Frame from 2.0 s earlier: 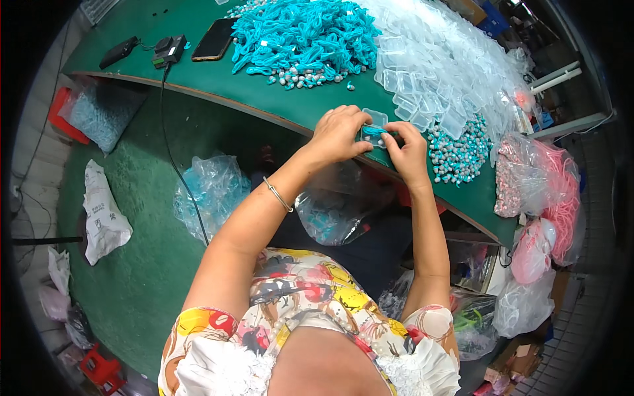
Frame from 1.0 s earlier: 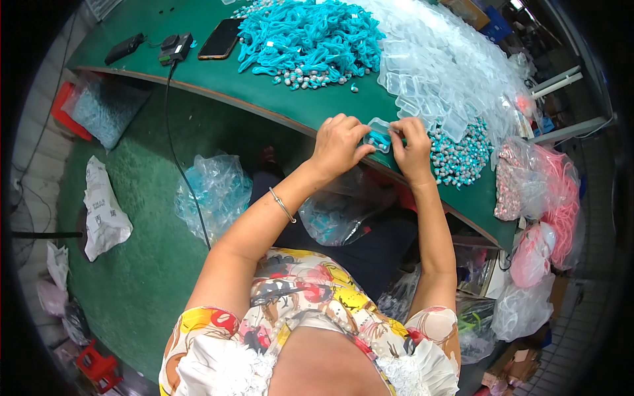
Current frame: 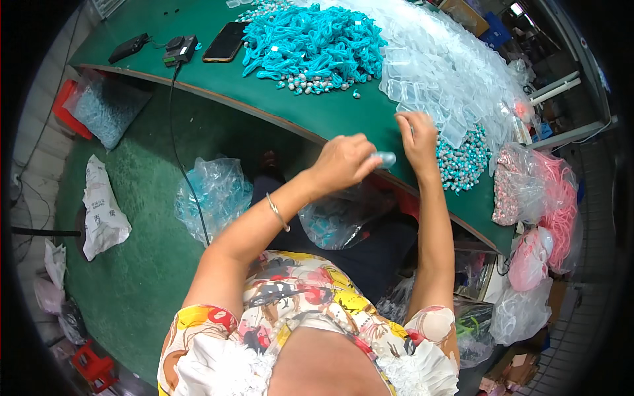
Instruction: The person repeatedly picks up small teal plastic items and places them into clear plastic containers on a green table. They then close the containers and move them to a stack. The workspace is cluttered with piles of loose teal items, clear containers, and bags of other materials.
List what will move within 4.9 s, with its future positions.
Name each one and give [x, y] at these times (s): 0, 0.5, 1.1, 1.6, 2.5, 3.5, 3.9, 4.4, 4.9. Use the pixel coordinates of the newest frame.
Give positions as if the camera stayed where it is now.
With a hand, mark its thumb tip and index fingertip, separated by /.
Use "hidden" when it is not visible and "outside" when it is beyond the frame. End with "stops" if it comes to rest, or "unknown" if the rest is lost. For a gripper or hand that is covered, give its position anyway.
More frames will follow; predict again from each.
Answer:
clear hinged plastic case: hidden [399, 137] [360, 140] [360, 140] [358, 142] [358, 137] [360, 140] [365, 143] [379, 173]
clear hinged plastic case: hidden [396, 118] [401, 138] stops
coiled teal cord: hidden hidden hidden hidden [338, 77] [356, 141] [361, 144] [366, 143] [379, 171]
teal and grey earplug: [357, 95] hidden hidden hidden [352, 150] hidden hidden hidden hidden
left hand: [377, 161]/[370, 155] [357, 107]/[358, 95] [336, 113]/[339, 110] [349, 130]/[350, 121] [355, 160]/[356, 134] [353, 158]/[354, 132] [352, 158]/[355, 133] [359, 147]/[360, 132] [374, 172]/[369, 166]
right hand: [396, 119]/[396, 118] [406, 128]/[406, 124] [374, 154]/[375, 147] [397, 154]/[401, 149] [336, 84]/[343, 77] [371, 143]/[370, 139] [371, 128]/[372, 120] [368, 155]/[373, 138] [391, 161]/[390, 152]

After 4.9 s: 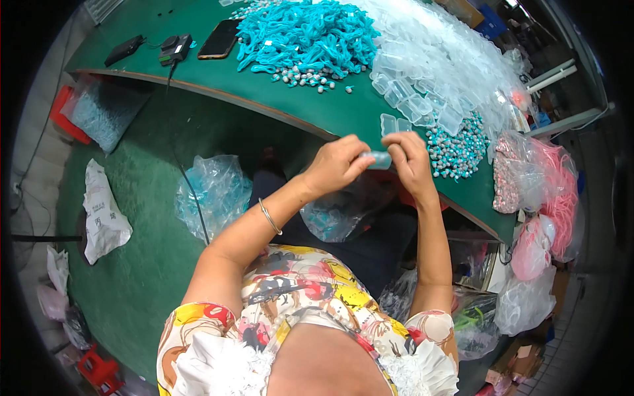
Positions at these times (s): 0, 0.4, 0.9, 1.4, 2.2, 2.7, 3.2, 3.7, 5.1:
clear hinged plastic case: [395, 126] [385, 133] [375, 133] [376, 134] [361, 124] stops
coiled teal cord: hidden hidden hidden hidden hidden [350, 74] [357, 125] stops
teal and grey earplug: hidden hidden [428, 132] [406, 130] [362, 128] [356, 130] hidden hidden hidden
left hand: [371, 160]/[366, 155] [358, 127]/[357, 120] [348, 93]/[348, 88] [363, 133]/[365, 128] [354, 143]/[352, 128] [352, 140]/[353, 118] [350, 140]/[350, 112] [346, 131]/[348, 116] [346, 126]/[346, 119]
right hand: [387, 148]/[386, 140] [387, 143]/[389, 141] [430, 136]/[432, 133] [422, 135]/[423, 130] [372, 121]/[371, 117] [351, 82]/[351, 75] [368, 133]/[370, 126] [368, 133]/[368, 128] [374, 136]/[373, 131]

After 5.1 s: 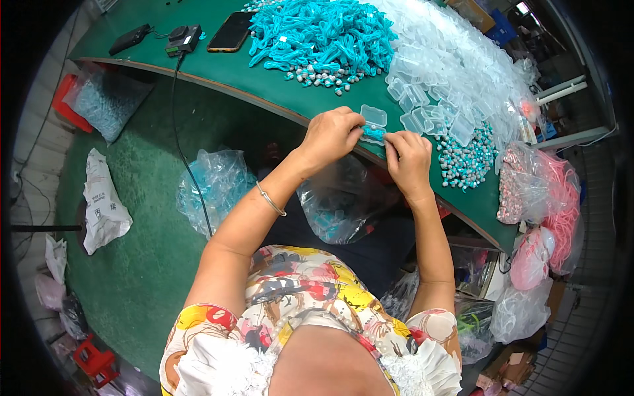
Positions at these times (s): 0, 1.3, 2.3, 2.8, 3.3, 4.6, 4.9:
clear hinged plastic case: [372, 126] [374, 134] [373, 135] [372, 139] [375, 156] hidden hidden
coiled teal cord: [372, 133] [372, 137] [372, 137] [372, 139] [375, 156] hidden hidden
left hand: [360, 131]/[360, 123] [363, 139]/[363, 127] [363, 133]/[361, 131] [358, 139]/[371, 124] [366, 159]/[366, 147] [344, 99]/[343, 92] [369, 126]/[371, 119]
right hand: [388, 142]/[387, 137] [388, 132]/[389, 127] [380, 141]/[385, 133] [372, 150]/[380, 138] [374, 161]/[378, 149] [422, 147]/[424, 144] [406, 146]/[409, 141]

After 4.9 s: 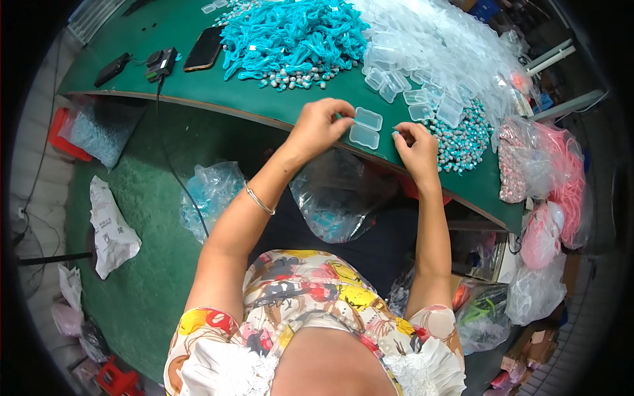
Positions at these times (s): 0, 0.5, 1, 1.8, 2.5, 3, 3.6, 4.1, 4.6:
clear hinged plastic case: [366, 129] [367, 130] [357, 136] [360, 127] [364, 137] [367, 192] hidden hidden hidden
coiled teal cord: hidden hidden [299, 65] [358, 132] [363, 138] hidden hidden hidden hidden
teal and grey earplug: [396, 133] [367, 139] [364, 140] [360, 140] hidden hidden hidden hidden hidden
left hand: [350, 120]/[351, 113] [361, 139]/[360, 122] [350, 146]/[348, 123] [352, 146]/[350, 121] [357, 138]/[350, 132] [369, 184]/[366, 173] [323, 90]/[327, 86] [328, 94]/[331, 90] [366, 127]/[364, 122]
right hand: [392, 136]/[395, 130] [373, 119]/[372, 114] [310, 69]/[303, 61] [372, 115]/[371, 107] [363, 144]/[364, 133] [388, 88]/[391, 80] [395, 126]/[401, 114] [421, 121]/[425, 117] [381, 137]/[379, 133]

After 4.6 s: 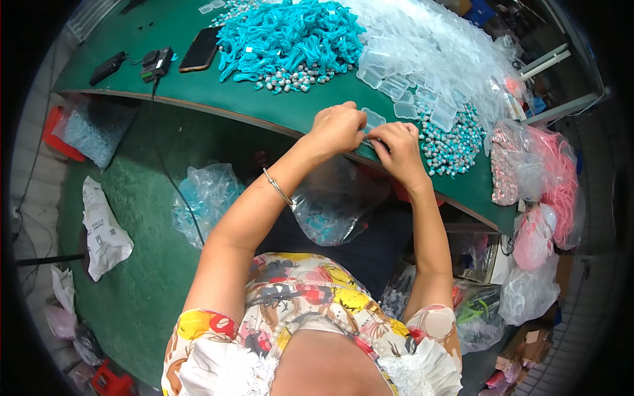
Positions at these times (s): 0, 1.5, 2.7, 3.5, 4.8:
clear hinged plastic case: [371, 127] [361, 129] [362, 139] hidden hidden
left hand: [360, 131]/[358, 125] [353, 148]/[352, 124] [357, 137]/[350, 136] [320, 79]/[317, 77] [351, 141]/[349, 132]

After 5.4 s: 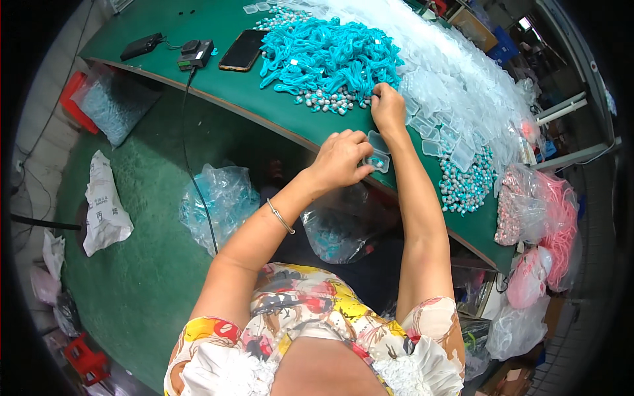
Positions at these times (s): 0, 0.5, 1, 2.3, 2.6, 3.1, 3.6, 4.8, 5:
clear hinged plastic case: [377, 152] [377, 152] [377, 151] [380, 158] [380, 160] [386, 163] [375, 217] hidden hidden
clear hinged plastic case: hidden hidden hidden hidden hidden hidden [408, 110] [397, 144] [394, 141]
coiled teal cord: [369, 90] [381, 150] [377, 155] [378, 155] [379, 155] [386, 163] [375, 217] hidden hidden
left hand: [369, 170]/[367, 156] [368, 167]/[369, 142] [369, 167]/[370, 144] [369, 168]/[374, 141] [371, 167]/[376, 145] [380, 164]/[376, 157] [371, 218]/[366, 210] [384, 139]/[384, 127] [383, 140]/[386, 134]
right hand: [373, 95]/[376, 87] [396, 161]/[395, 150] [397, 145]/[394, 134] [392, 174]/[392, 162] [387, 168]/[396, 148] [384, 168]/[386, 163] [402, 118]/[402, 117] [408, 159]/[412, 154] [410, 161]/[413, 154]

